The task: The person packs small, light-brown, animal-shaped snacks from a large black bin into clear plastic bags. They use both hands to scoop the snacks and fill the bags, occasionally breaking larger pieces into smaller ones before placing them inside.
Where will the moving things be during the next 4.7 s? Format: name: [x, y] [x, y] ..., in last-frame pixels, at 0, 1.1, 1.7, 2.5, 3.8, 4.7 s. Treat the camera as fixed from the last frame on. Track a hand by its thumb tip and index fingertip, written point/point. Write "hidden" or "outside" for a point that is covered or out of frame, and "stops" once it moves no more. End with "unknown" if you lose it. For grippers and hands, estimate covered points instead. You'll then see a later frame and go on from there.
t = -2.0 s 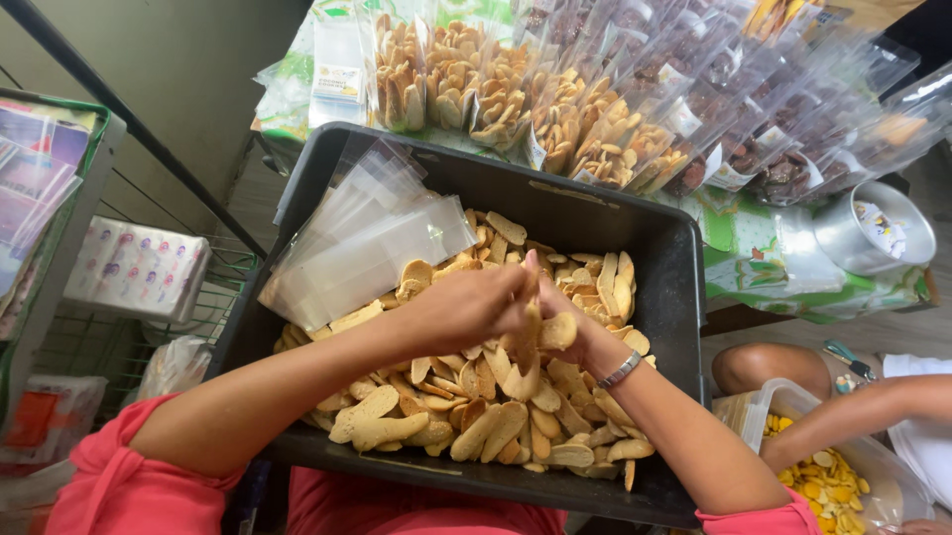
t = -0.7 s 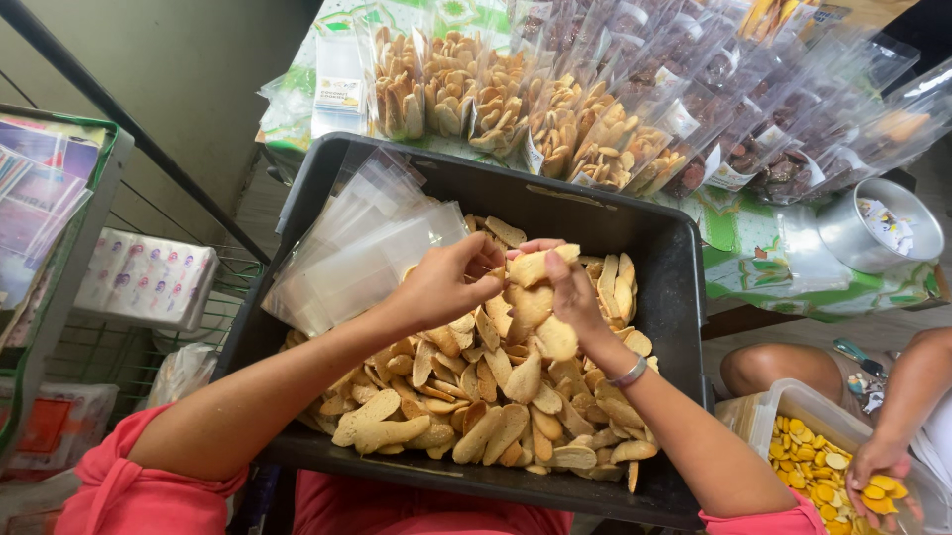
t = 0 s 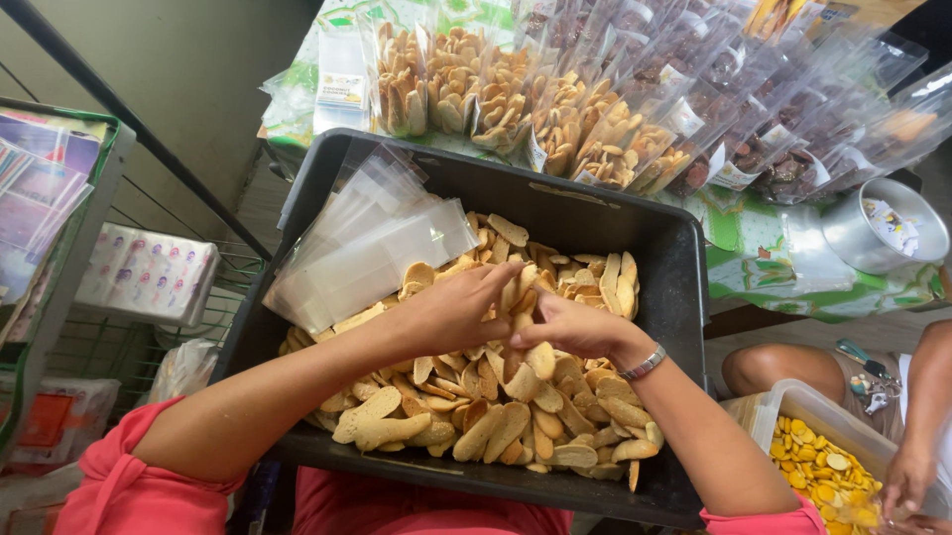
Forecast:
clump of light-brown biscuits: [524, 305] [506, 280] [548, 270] [533, 237] [500, 276] [504, 275]
left hand: [513, 330]/[519, 259] [493, 268]/[487, 263] [527, 310]/[517, 262] [521, 304]/[522, 266] [501, 286]/[502, 242] [497, 288]/[505, 247]
right hand: [518, 338]/[502, 309] [496, 310]/[506, 281] [581, 236]/[551, 225] [550, 253]/[535, 225] [493, 306]/[503, 253] [495, 304]/[505, 253]

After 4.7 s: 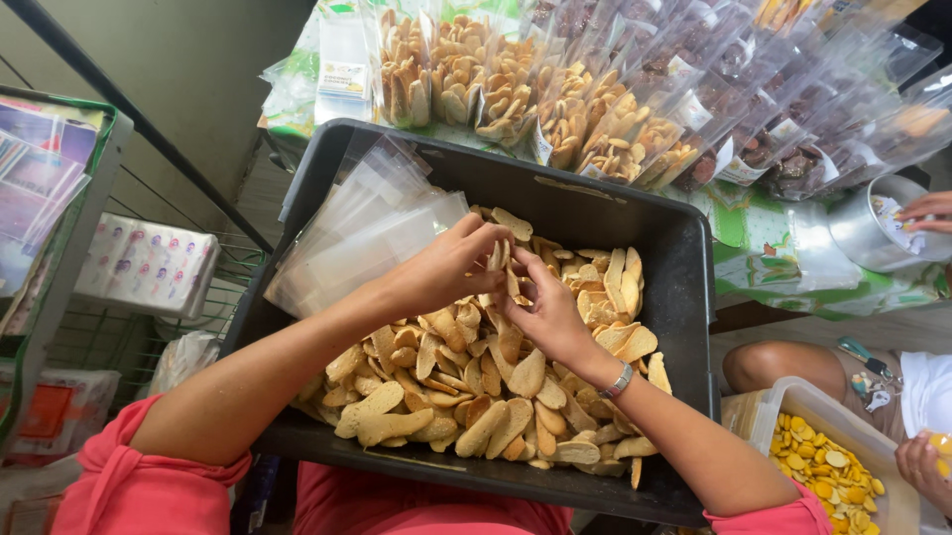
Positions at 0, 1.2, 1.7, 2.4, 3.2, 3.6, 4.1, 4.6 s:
left hand: [499, 280]/[507, 240] [504, 293]/[508, 226] [500, 287]/[506, 228] [492, 278]/[513, 267] [517, 286]/[508, 256] [504, 260]/[498, 241] [548, 324]/[548, 290] [546, 336]/[562, 314]
right hand: [496, 296]/[507, 245] [525, 271]/[521, 244] [506, 286]/[513, 259] [508, 303]/[511, 238] [507, 301]/[522, 253] [513, 288]/[511, 275] [641, 215]/[633, 211] [587, 286]/[575, 285]

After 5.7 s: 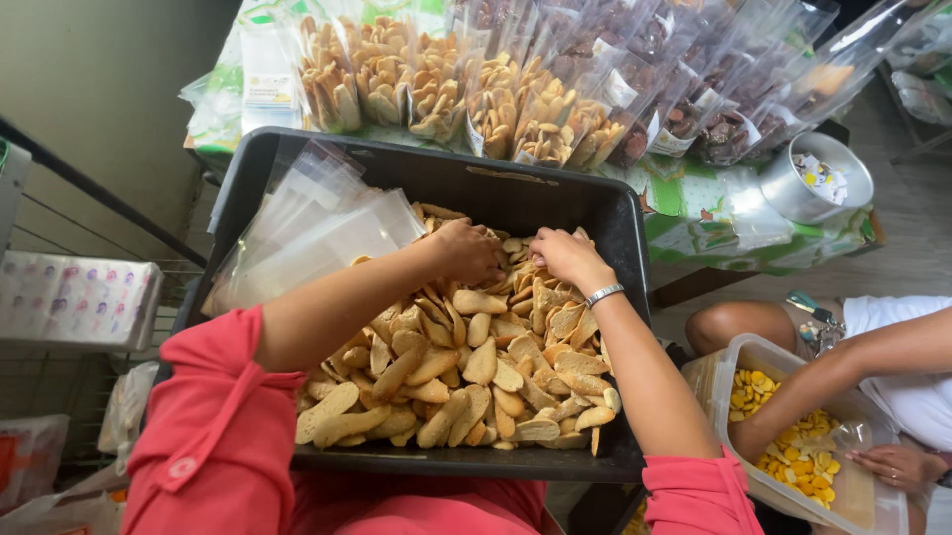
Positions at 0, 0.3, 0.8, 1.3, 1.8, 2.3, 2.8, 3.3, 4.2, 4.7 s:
clump of light-brown biscuits: hidden hidden hidden [472, 250] [449, 212] [429, 222] [445, 228] [454, 232] [450, 230] [444, 219]
left hand: [508, 281]/[498, 259] [460, 292]/[448, 278] [406, 254]/[405, 248] [403, 278]/[416, 286] [421, 256]/[407, 236] [428, 255]/[422, 209] [428, 272]/[436, 226] [441, 272]/[439, 235] [424, 247]/[422, 233] [422, 239]/[417, 220]
right hand: [542, 258]/[537, 258] [527, 237]/[525, 232] [508, 226]/[515, 211] [472, 262]/[481, 239] [480, 218]/[460, 197] [439, 263]/[440, 204] [444, 247]/[445, 220] [444, 252]/[448, 241] [448, 243]/[441, 217] [467, 224]/[447, 206]

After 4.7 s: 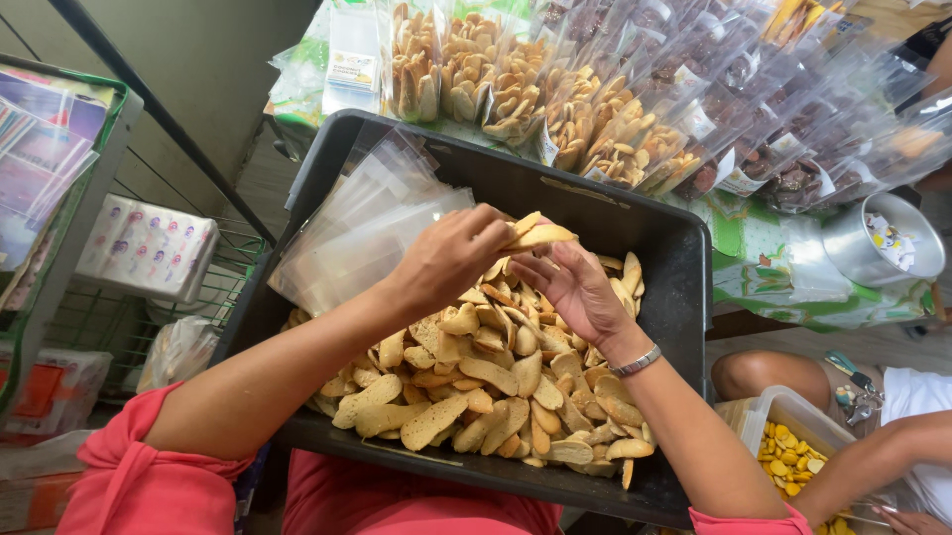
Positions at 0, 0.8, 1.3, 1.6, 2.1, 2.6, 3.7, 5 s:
clump of light-brown biscuits: [533, 235] [516, 263] [518, 260] [512, 265] [513, 271] [508, 274] [523, 257] hidden
left hand: [507, 252]/[507, 233] [500, 282]/[504, 257] [514, 301]/[498, 256] [508, 308]/[497, 258] [495, 294]/[492, 267] [497, 309]/[485, 267] [507, 291]/[507, 258] [626, 359]/[638, 325]
right hand: [556, 244]/[534, 222] [513, 280]/[505, 249] [515, 274]/[500, 261] [513, 277]/[497, 268] [502, 288]/[495, 278] [500, 294]/[498, 290] [537, 267]/[541, 226] [666, 215]/[650, 213]

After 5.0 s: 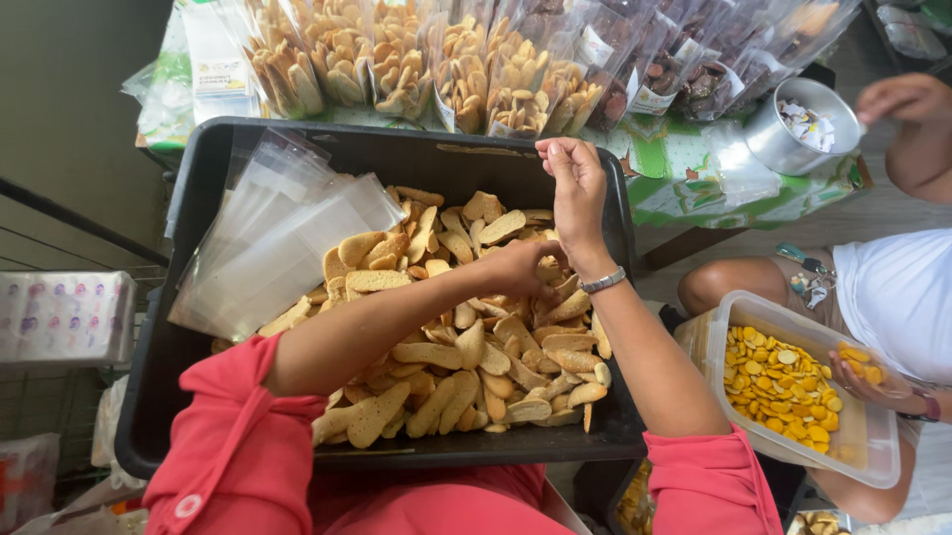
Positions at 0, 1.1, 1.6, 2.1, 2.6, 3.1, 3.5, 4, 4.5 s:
stuck-together light-brown biscuits: hidden [391, 218] [406, 234] [408, 239] [411, 245] [394, 249] [396, 240] [408, 237] [409, 232]
left hand: [557, 301]/[565, 264] [378, 198]/[386, 194] [397, 252]/[400, 190] [395, 231]/[392, 193] [404, 224]/[394, 208] [385, 213]/[382, 209] [394, 222]/[395, 210] [407, 257]/[403, 216] [408, 247]/[404, 195]
right hand: [553, 145]/[539, 148] [414, 245]/[405, 216] [409, 266]/[409, 208] [400, 268]/[406, 212] [397, 267]/[401, 224] [412, 270]/[404, 205] [423, 234]/[410, 213] [408, 248]/[412, 234] [403, 249]/[415, 215]

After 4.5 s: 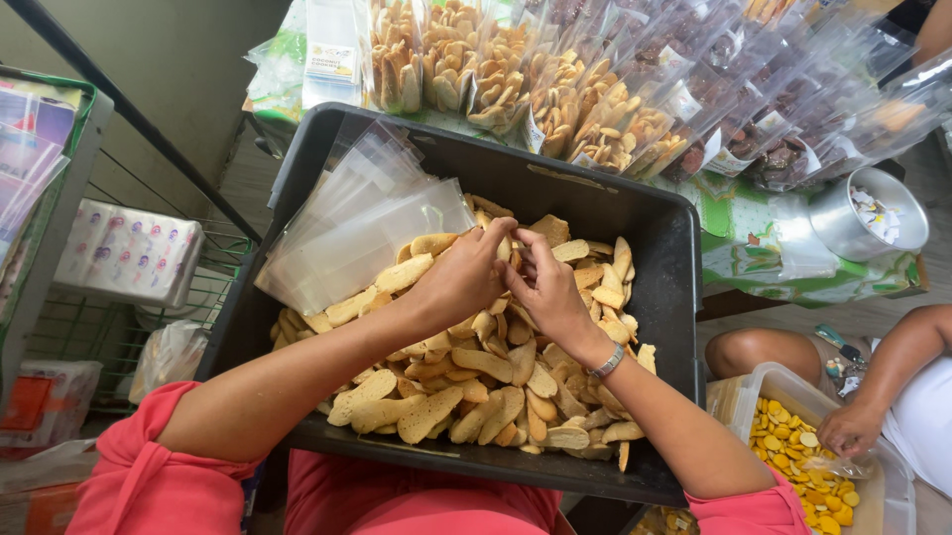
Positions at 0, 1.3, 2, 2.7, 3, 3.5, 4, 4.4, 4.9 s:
stuck-together light-brown biscuits: hidden hidden [572, 273] [508, 262] [502, 260] [515, 260] hidden hidden hidden
left hand: [503, 266]/[514, 217] [604, 432]/[643, 375] [561, 299]/[581, 252] [513, 273]/[514, 223] [508, 285]/[520, 232] [507, 291]/[517, 248] [505, 279]/[516, 242] [500, 273]/[502, 247] [490, 275]/[485, 263]
right hand: [499, 266]/[512, 237] [669, 200]/[642, 202] [625, 203]/[599, 211] [531, 259]/[528, 253] [517, 267]/[515, 246] [511, 274]/[510, 257] [612, 251]/[629, 245] [591, 264]/[622, 238] [585, 263]/[618, 252]

